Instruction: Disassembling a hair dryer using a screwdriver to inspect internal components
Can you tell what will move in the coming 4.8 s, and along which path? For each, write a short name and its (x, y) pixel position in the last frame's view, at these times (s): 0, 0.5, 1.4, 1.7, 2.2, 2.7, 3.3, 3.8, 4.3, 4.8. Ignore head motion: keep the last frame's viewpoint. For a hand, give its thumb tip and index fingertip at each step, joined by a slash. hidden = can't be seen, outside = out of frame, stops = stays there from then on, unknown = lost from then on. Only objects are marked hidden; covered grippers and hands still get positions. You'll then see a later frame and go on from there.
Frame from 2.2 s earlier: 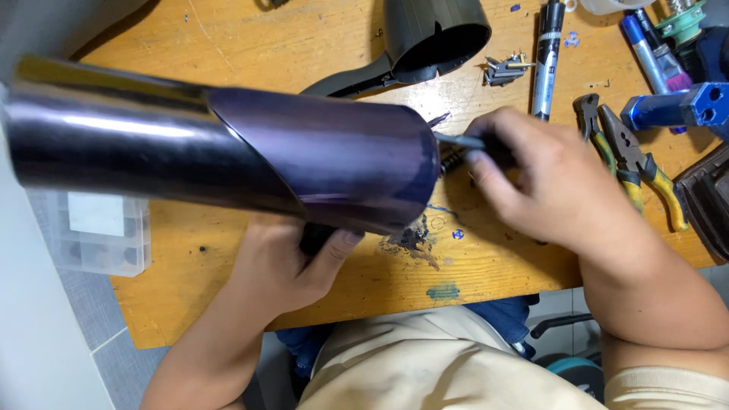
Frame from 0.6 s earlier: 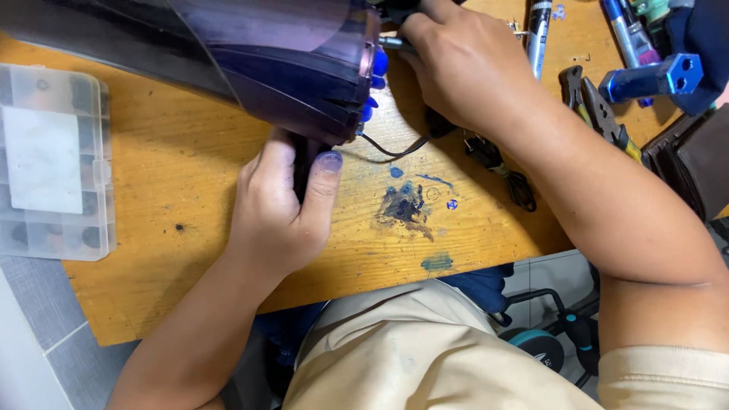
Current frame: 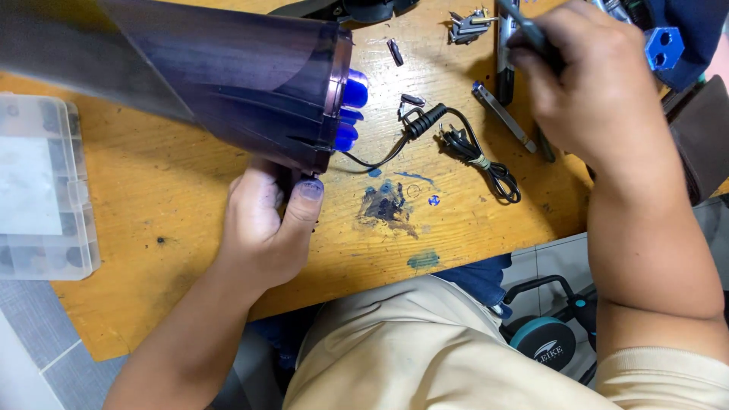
purple and black hair dryer housing: (188, 74) (219, 65) (270, 80) (262, 84) (228, 92) (220, 84) (213, 82) (215, 83) (224, 84) (227, 78)
gray screwdriver: (533, 36) (486, 58) (381, 198) (389, 199) (421, 167) (411, 151) (405, 144) (406, 145) (401, 140) (404, 139)
blue fan and motor assembly: (351, 108) (302, 93) (360, 128) (364, 124) (360, 113) (356, 100) (357, 95) (360, 93) (361, 92) (364, 89)
left hand: (313, 182)/(310, 161) (277, 177)/(319, 160) (317, 196)/(346, 202) (325, 192)/(343, 204) (327, 186)/(324, 166) (323, 176)/(318, 153) (320, 174)/(314, 140) (320, 170)/(306, 142) stops
right hand: (521, 51)/(526, 42) (494, 82)/(485, 36) (403, 225)/(409, 210) (415, 239)/(413, 205) (436, 178)/(424, 162) (424, 162)/(412, 148) (407, 152)/(401, 139) (403, 146)/(390, 143) (406, 141)/(397, 144) (406, 144)/(398, 141)

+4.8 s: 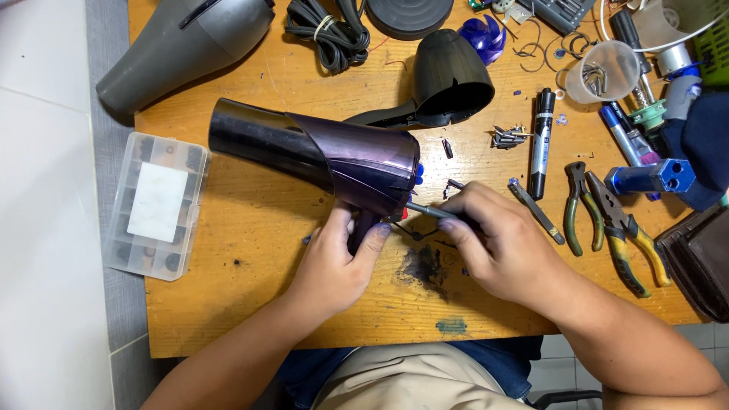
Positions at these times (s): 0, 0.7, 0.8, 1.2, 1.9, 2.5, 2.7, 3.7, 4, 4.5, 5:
gray screwdriver: (444, 215) (442, 218) (442, 218) (441, 217) (448, 225) (440, 216) (449, 222) (447, 225) (444, 219) (464, 215) (465, 215)
blue fan and motor assembly: (418, 174) (425, 178) (424, 178) (423, 175) (429, 184) (426, 176) (428, 178) (426, 184) (425, 186) (420, 186) (440, 205)
left hand: (373, 230)/(362, 204) (381, 225)/(368, 202) (378, 227)/(364, 204) (377, 225)/(361, 204) (381, 234)/(360, 224) (378, 230)/(363, 217) (378, 232)/(364, 214) (381, 231)/(367, 211) (379, 231)/(359, 225) (377, 228)/(359, 223) (379, 234)/(361, 235)
right hand: (446, 219)/(440, 216) (441, 228)/(435, 209) (444, 223)/(435, 213) (446, 222)/(437, 212) (440, 235)/(450, 219) (445, 225)/(432, 206) (441, 232)/(450, 215) (440, 235)/(449, 213) (446, 231)/(441, 215) (463, 231)/(472, 214) (434, 232)/(448, 186)

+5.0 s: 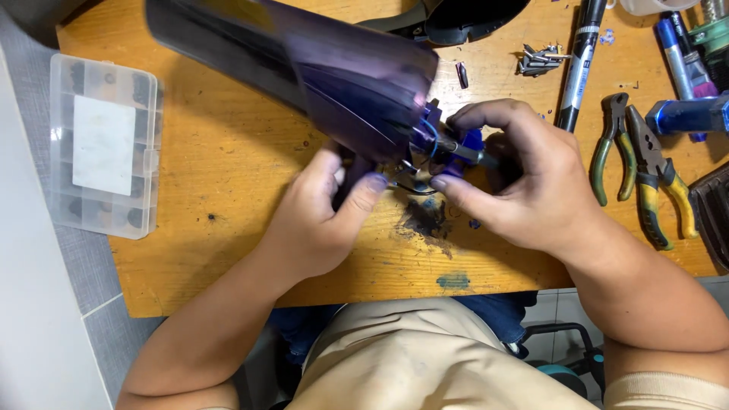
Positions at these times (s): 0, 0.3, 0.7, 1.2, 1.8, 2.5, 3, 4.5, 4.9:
purple and black hair dryer housing: (302, 71) (267, 62) (245, 75) (235, 76) stops
gray screwdriver: (484, 158) (488, 139) (510, 117) (472, 155) (463, 170) (457, 179) stops
blue fan and motor assembly: (453, 146) (451, 130) (482, 121) (448, 145) (439, 153) (433, 163) (430, 164) (427, 171) (440, 164)
dark mica heating element: (419, 131) (392, 112) (379, 75) (378, 71) (382, 82) (384, 86) stops
left hand: (377, 182)/(356, 182) (352, 161)/(329, 164) (319, 142)/(295, 166) (411, 182)/(400, 145) (410, 180)/(402, 156) (403, 184)/(401, 156) (387, 179)/(398, 161) (406, 185)/(414, 182) (391, 191)/(403, 191)
right hand: (443, 179)/(465, 121) (456, 170)/(478, 113) (486, 152)/(507, 105) (443, 184)/(475, 136) (434, 191)/(467, 143) (430, 201)/(462, 153) (430, 204)/(458, 156) (428, 211)/(453, 162) (429, 207)/(455, 156)

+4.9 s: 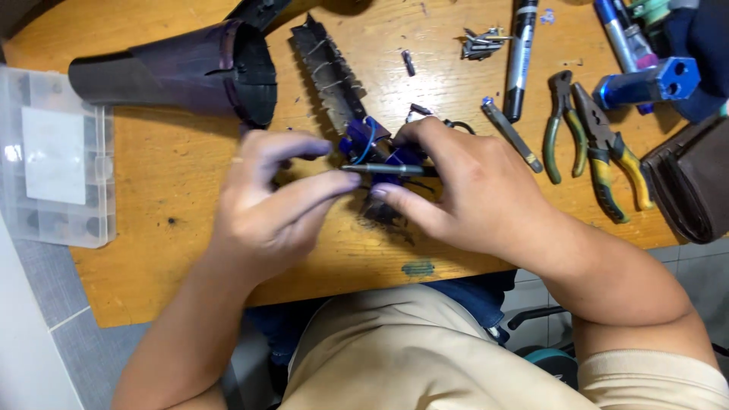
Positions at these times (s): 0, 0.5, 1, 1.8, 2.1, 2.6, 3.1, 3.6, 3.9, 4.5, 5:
gray screwdriver: (404, 170) (385, 177) (406, 142) (430, 136) (439, 139) (431, 97) (410, 99) (474, 95) (432, 173) (444, 181) (419, 199)
blue fan and motor assembly: (379, 148) (386, 165) (393, 129) (402, 149) (412, 142) (404, 94) (389, 94) (390, 110) stops
dark mica heating element: (328, 75) (316, 48) (324, 74) (336, 113) (328, 122) (329, 126) (329, 124) (335, 133) (346, 142) (354, 140) (361, 145)
red and black switch: hidden hidden (376, 162) (370, 170) (368, 173) (369, 173) (355, 159) hidden hidden hidden hidden
left hand: (337, 179)/(347, 178) (437, 55)/(480, 56) unknown
right hand: (382, 194)/(404, 141) (372, 196)/(395, 146) (397, 172)/(414, 124) (429, 172)/(420, 123) (425, 166)/(423, 116) (420, 129)/(421, 73) (386, 132)/(405, 80) (434, 104)/(446, 94) (398, 163)/(407, 121) (401, 177)/(411, 145) (391, 192)/(382, 163)

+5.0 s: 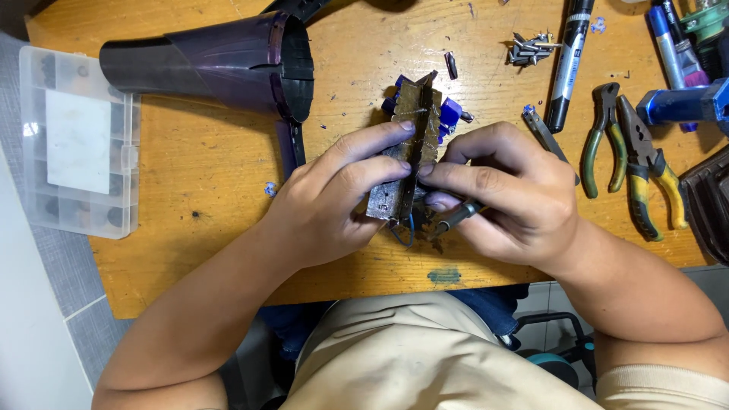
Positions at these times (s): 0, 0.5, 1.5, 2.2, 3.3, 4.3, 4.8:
gray screwdriver: (465, 211) (451, 212) (467, 96) (508, 126) stops
dark mica heating element: (406, 150) (408, 151) (367, 120) (361, 126) (360, 119) (340, 101) (340, 101)
left hand: (395, 188)/(404, 166) (389, 187)/(405, 166) (340, 189)/(380, 133) (310, 174)/(350, 115) (350, 165)/(368, 151) (320, 153)/(321, 120) (276, 125)/(244, 152)
right hand: (436, 201)/(427, 171) (430, 203)/(428, 169) (516, 135)/(505, 109) outside outside outside (711, 236)/outside

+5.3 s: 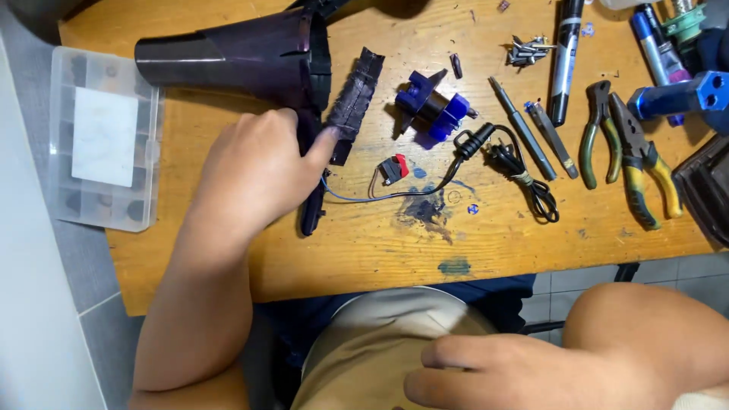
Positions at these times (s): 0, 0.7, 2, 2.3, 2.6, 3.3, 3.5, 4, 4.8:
purple and black hair dryer housing: (241, 59) (295, 30) (449, 68) (496, 68) (211, 80) (258, 91) (252, 84) (228, 75) (217, 60)
blue fan and motor assembly: (433, 107) (433, 107) (433, 107) (433, 107) (433, 107) (433, 107) (433, 107) (433, 107) (445, 93)
left hand: (335, 135)/(291, 158) (345, 130)/(319, 143) (404, 179)/(403, 172) (384, 191)/(379, 151) (277, 196)/(248, 174) (311, 167)/(261, 169) (289, 144)/(243, 149) (262, 144)/(222, 139) (381, 146)/(344, 105)
right hand: (523, 378)/(495, 403) (418, 180)/(408, 146) (614, 68)/(441, 25) (546, 95)/(458, 59) (454, 152)/(430, 143) (431, 173)/(416, 150) (428, 174)/(417, 146) (455, 137)/(457, 110) (459, 125)/(467, 63)

